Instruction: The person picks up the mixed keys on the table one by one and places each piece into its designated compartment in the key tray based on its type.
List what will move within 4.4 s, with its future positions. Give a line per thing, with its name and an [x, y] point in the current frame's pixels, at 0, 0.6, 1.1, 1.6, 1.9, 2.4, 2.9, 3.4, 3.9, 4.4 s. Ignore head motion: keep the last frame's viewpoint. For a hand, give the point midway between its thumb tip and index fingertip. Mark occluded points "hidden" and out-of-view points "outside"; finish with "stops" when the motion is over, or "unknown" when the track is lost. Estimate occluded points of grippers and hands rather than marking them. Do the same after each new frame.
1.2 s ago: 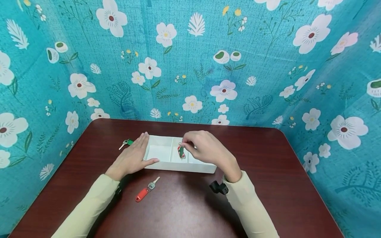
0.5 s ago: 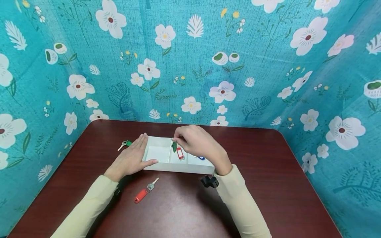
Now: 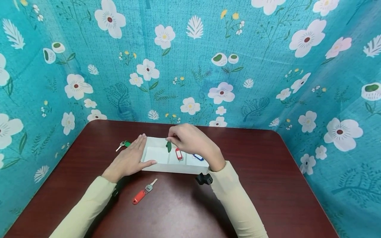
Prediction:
key with green tag: [169, 145] [163, 145] [161, 143] [160, 142] [159, 142] [158, 144] [157, 145] [157, 145] [155, 147] [154, 148]
right hand: [171, 142] [165, 141] [162, 140] [161, 139] [163, 140] [160, 141] [158, 142] [158, 141] [155, 143] [153, 143]

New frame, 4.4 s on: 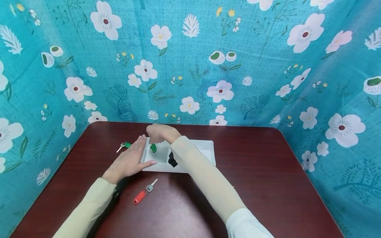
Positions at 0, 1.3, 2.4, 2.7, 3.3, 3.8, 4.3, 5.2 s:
right hand: [153, 143] [150, 142] [153, 142] [153, 141] [156, 141] [162, 143] [167, 144] [179, 148]

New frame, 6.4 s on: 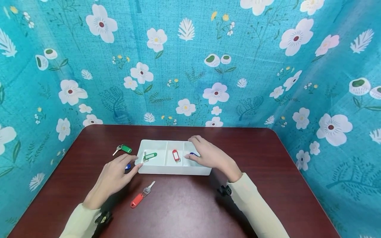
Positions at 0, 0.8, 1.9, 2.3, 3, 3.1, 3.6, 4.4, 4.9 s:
key with red tag: [142, 195] [142, 195] [142, 195] [142, 195] [142, 195] [142, 195] [144, 192] [147, 190] [148, 188]
left hand: [142, 163] [142, 172] [148, 190] [147, 190] [149, 191] stops
right hand: [190, 148] [198, 148] [203, 154] [203, 153] unknown

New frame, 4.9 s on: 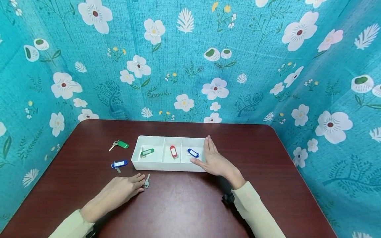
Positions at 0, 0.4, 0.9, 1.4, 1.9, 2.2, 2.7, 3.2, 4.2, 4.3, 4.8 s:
key with red tag: [145, 186] [146, 186] [146, 188] [147, 188] [149, 188] [152, 186] [156, 184] [160, 179] [165, 161] [165, 160] [167, 153]
left hand: [147, 186] [147, 187] [143, 191] [147, 188] [152, 186] [156, 184] [160, 182] [164, 178] [169, 160] [169, 160] [170, 152]

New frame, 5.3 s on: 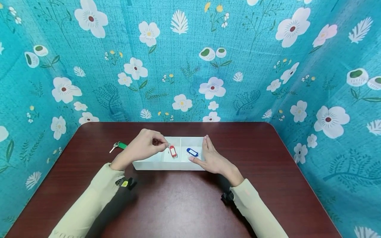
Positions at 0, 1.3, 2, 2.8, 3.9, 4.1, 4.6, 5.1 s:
key with red tag: [168, 148] [174, 142] [175, 143] [175, 146] [174, 148] stops
left hand: [171, 147] [178, 139] [178, 141] [180, 143] [181, 145] [181, 146] [181, 142] [181, 141]

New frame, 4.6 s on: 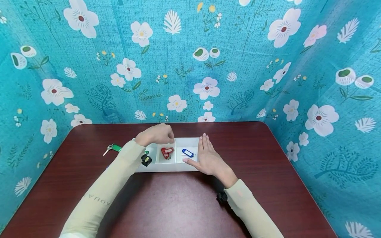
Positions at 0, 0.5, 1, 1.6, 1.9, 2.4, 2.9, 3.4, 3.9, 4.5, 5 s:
left hand: [176, 143] [175, 142] [160, 140] [151, 142] [147, 144] [134, 148] [124, 154] [117, 159] [114, 166] stops

